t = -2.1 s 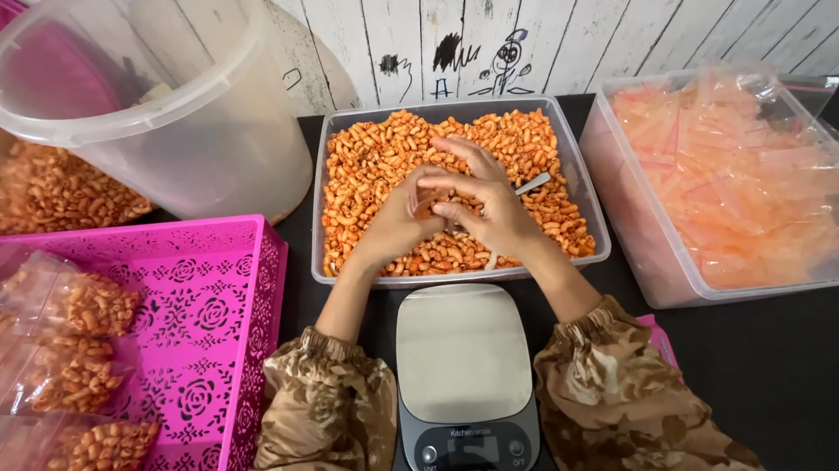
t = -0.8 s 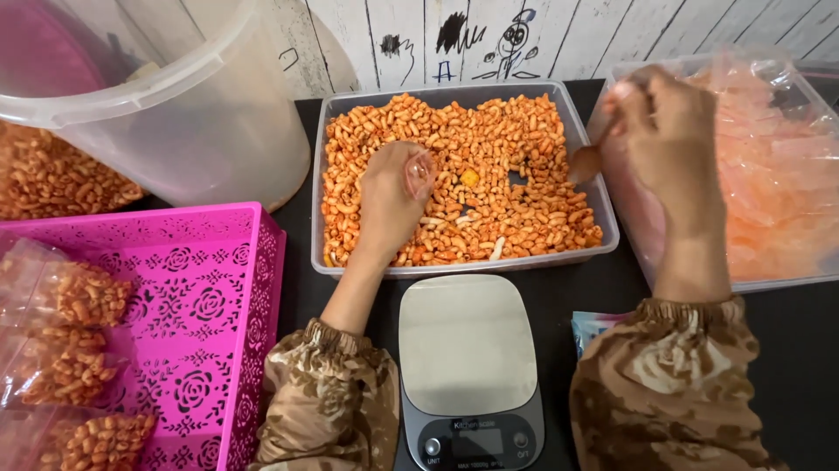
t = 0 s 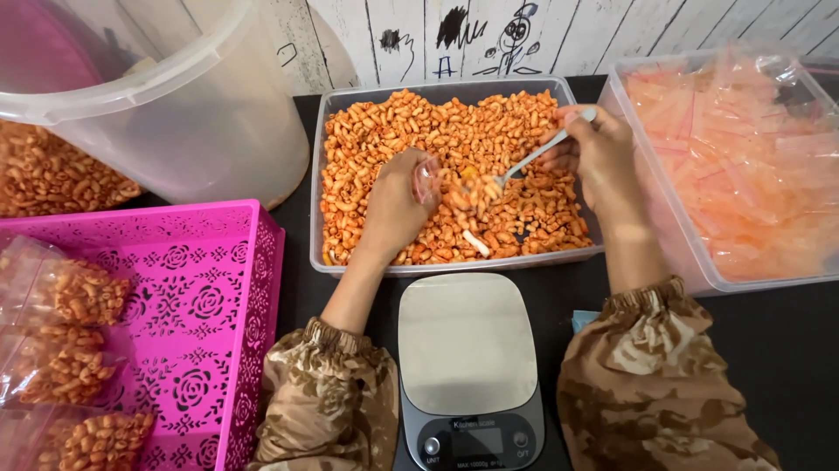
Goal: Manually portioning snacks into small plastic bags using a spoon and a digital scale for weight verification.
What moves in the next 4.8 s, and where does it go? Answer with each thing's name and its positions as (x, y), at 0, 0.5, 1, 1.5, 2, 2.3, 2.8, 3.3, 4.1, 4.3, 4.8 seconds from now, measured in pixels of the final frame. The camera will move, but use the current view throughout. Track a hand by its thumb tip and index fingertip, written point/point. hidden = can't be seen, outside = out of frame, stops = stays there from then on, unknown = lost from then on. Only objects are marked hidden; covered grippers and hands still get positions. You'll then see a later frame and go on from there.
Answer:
metal spoon: (522, 164) (472, 155) (513, 158) (516, 148) (536, 117) (498, 164) (524, 136) (493, 140) (494, 189) stops
small clear zip bag: (426, 183) (433, 186) (410, 167) (407, 170) (419, 172) (410, 184) (406, 167) (425, 173) (438, 182) (443, 180) (461, 162)
left hand: (439, 188)/(438, 171) (454, 202)/(444, 169) (429, 173)/(422, 151) (416, 176)/(419, 156) (449, 175)/(441, 161) (421, 150)/(416, 135) (417, 169)/(417, 151) (437, 182)/(430, 161) (457, 163)/(444, 132) (454, 152)/(440, 128) (477, 192)/(459, 150)
right hand: (573, 116)/(561, 112) (497, 121)/(492, 114) (543, 113)/(530, 109) (569, 103)/(557, 99) (609, 96)/(591, 88) (529, 122)/(523, 119) (584, 93)/(580, 90) (536, 105)/(531, 96) (477, 146)/(486, 120) (446, 195)/(444, 142) (458, 167)/(463, 131)

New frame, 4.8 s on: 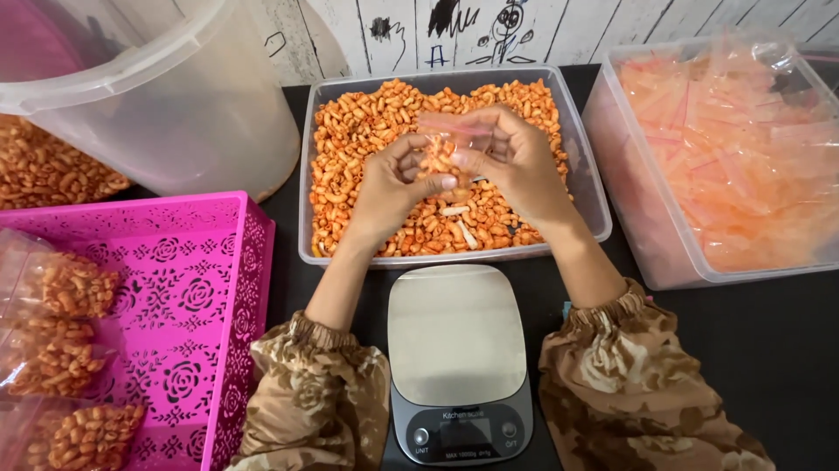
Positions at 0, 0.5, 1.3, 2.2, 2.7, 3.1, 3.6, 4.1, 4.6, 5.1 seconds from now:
metal spoon: (480, 179) (480, 179) (484, 179) (563, 64) (536, 85) (535, 86) (528, 94) (511, 102) (514, 112) (507, 159)
small clear zip bag: (448, 152) (443, 159) (425, 155) (428, 149) (432, 151) (433, 152) (434, 154) (435, 160) (434, 154) (413, 145)
left hand: (465, 182)/(447, 140) (445, 151)/(441, 131) (431, 148)/(426, 140) (422, 149)/(428, 138) (425, 148)/(432, 144) (424, 150)/(430, 152) (426, 151)/(428, 149) (428, 152)/(420, 141) (424, 150)/(430, 145) (393, 129)/(400, 121)
right hand: (445, 157)/(450, 120) (460, 149)/(452, 135) (509, 182)/(504, 180) (638, 38)/(635, 38) (600, 56)/(600, 55) (600, 55)/(601, 54) (591, 59)/(590, 58) (570, 71)/(564, 72) (571, 87)/(566, 82) (541, 129)/(550, 109)

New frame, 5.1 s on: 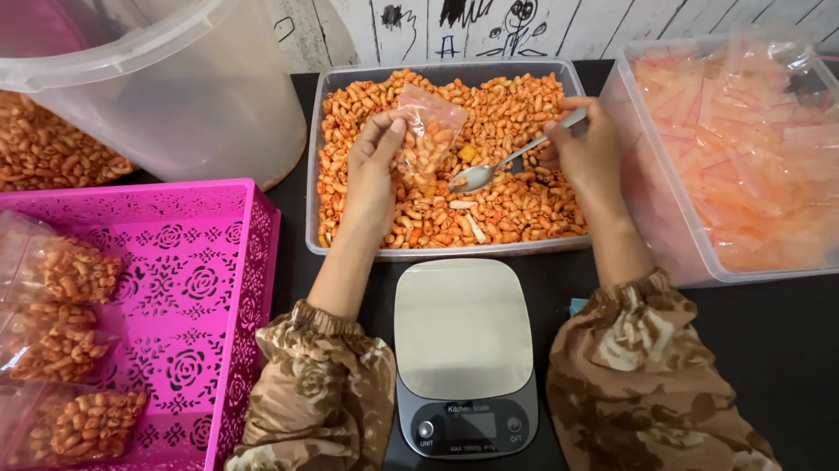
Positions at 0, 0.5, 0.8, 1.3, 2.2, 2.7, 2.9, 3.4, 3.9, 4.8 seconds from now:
metal spoon: (516, 153) (502, 175) stops
small clear zip bag: (425, 136) (448, 144) (470, 152) (476, 300) (471, 379) (470, 361) (470, 361) (470, 361) (469, 347) outside
left hand: (404, 119)/(411, 112) (426, 127)/(437, 112) (472, 187)/(455, 144) (488, 353)/(460, 289) (435, 343)/(445, 330) (430, 324)/(440, 306) (427, 325)/(437, 299) (431, 324)/(441, 304) (425, 322)/(434, 300) (252, 428)/(242, 391)
right hand: (552, 124)/(562, 103) (478, 124)/(473, 115) (483, 174)/(490, 136) (485, 338)/(504, 273) (494, 331)/(482, 319) (510, 318)/(479, 302) (515, 308)/(491, 294) (507, 307)/(488, 299) (463, 314)/(465, 290) (284, 359)/(279, 325)

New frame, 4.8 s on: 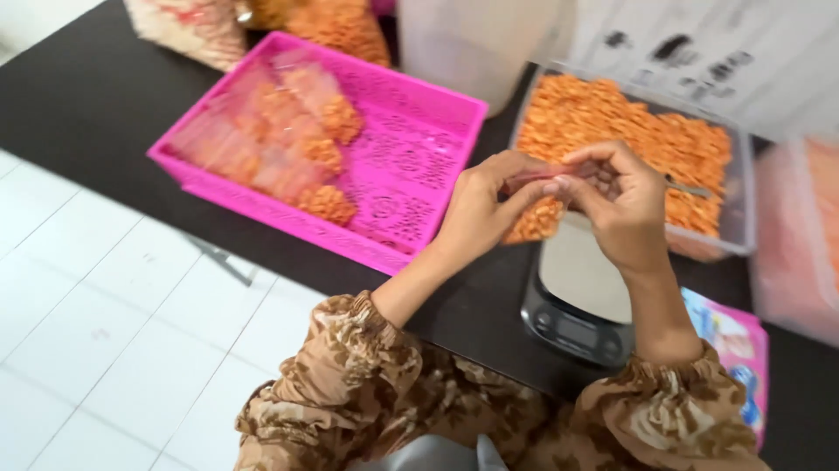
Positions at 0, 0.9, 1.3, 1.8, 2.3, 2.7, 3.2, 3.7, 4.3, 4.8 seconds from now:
small clear zip bag: (537, 204) (311, 169) (319, 156) stops
small clear zip bag: hidden hidden hidden hidden hidden hidden outside outside outside (685, 132)
left hand: (562, 188)/(563, 169) (322, 162)/(319, 131) (581, 152)/(594, 120) outside outside (836, 251)/outside (810, 265)/outside (816, 264)/outside outside (639, 131)/(638, 94)
right hand: (562, 178)/(573, 156) (370, 152)/(352, 120) (601, 155)/(602, 133) outside outside outside outside outside outside (721, 144)/(721, 144)

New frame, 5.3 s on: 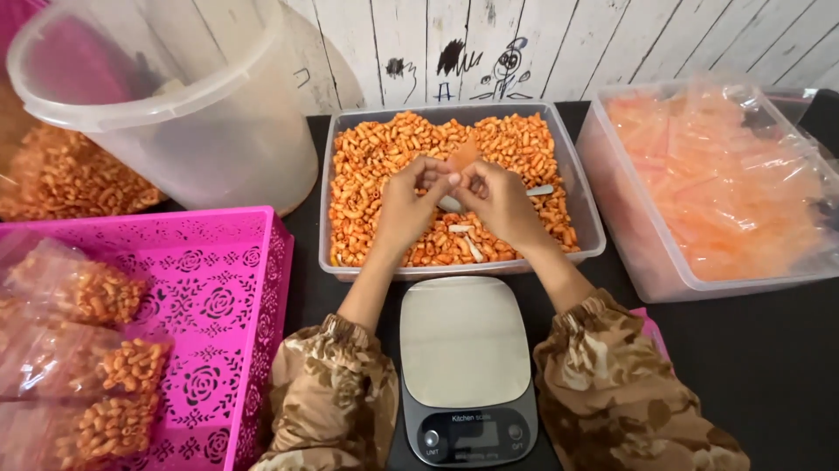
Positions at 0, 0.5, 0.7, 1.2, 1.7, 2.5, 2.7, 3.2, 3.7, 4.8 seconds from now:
metal spoon: (498, 196) (498, 196) (498, 196) (498, 196) (486, 199) (463, 184) (456, 199) (500, 164) (471, 170) (489, 174)
small clear zip bag: (459, 165) (458, 182) (454, 180) (461, 185) (419, 167) (382, 156) (389, 160) (397, 170) (427, 194) (388, 168)
left hand: (461, 179)/(455, 169) (447, 198)/(445, 196) (442, 192)/(442, 192) (465, 210)/(462, 154) (442, 171)/(427, 144) (398, 171)/(381, 137) (403, 173)/(387, 138) (407, 169)/(401, 145) (432, 213)/(430, 175) (401, 169)/(388, 143)
right hand: (447, 194)/(457, 191) (475, 174)/(479, 179) (467, 189)/(457, 189) (452, 195)/(453, 172) (502, 182)/(505, 178) (479, 164)/(474, 163) (467, 180)/(460, 176) (539, 141)/(540, 130) (491, 151)/(490, 133) (526, 148)/(525, 140)

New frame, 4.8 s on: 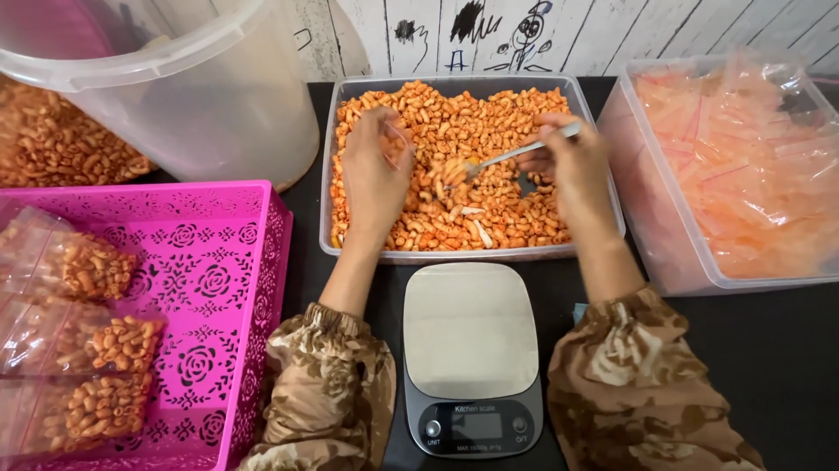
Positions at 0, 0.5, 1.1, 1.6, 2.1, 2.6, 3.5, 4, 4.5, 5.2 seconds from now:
metal spoon: (506, 156) (475, 151) (517, 158) (553, 172) (553, 172) (553, 172) (553, 172) (553, 172) (510, 177) (578, 97)
small clear zip bag: (395, 144) (429, 166) (420, 159) (447, 169) (463, 153) (459, 165) (465, 151) (469, 139) (455, 146) (459, 152)
left hand: (409, 146)/(396, 117) (439, 181)/(433, 138) (414, 137)/(417, 127) (466, 139)/(451, 123) (471, 168)/(458, 149) (450, 144)/(456, 138) (481, 172)/(465, 150) (468, 162)/(455, 139) (463, 163)/(457, 132) (458, 158)/(469, 146)
right hand: (547, 127)/(545, 118) (499, 132)/(500, 110) (560, 128)/(566, 111) (441, 198)/(448, 152) (449, 171)/(464, 128) (468, 154)/(469, 136) (458, 186)/(471, 136) (473, 167)/(486, 138) (529, 182)/(522, 176) (624, 77)/(628, 77)

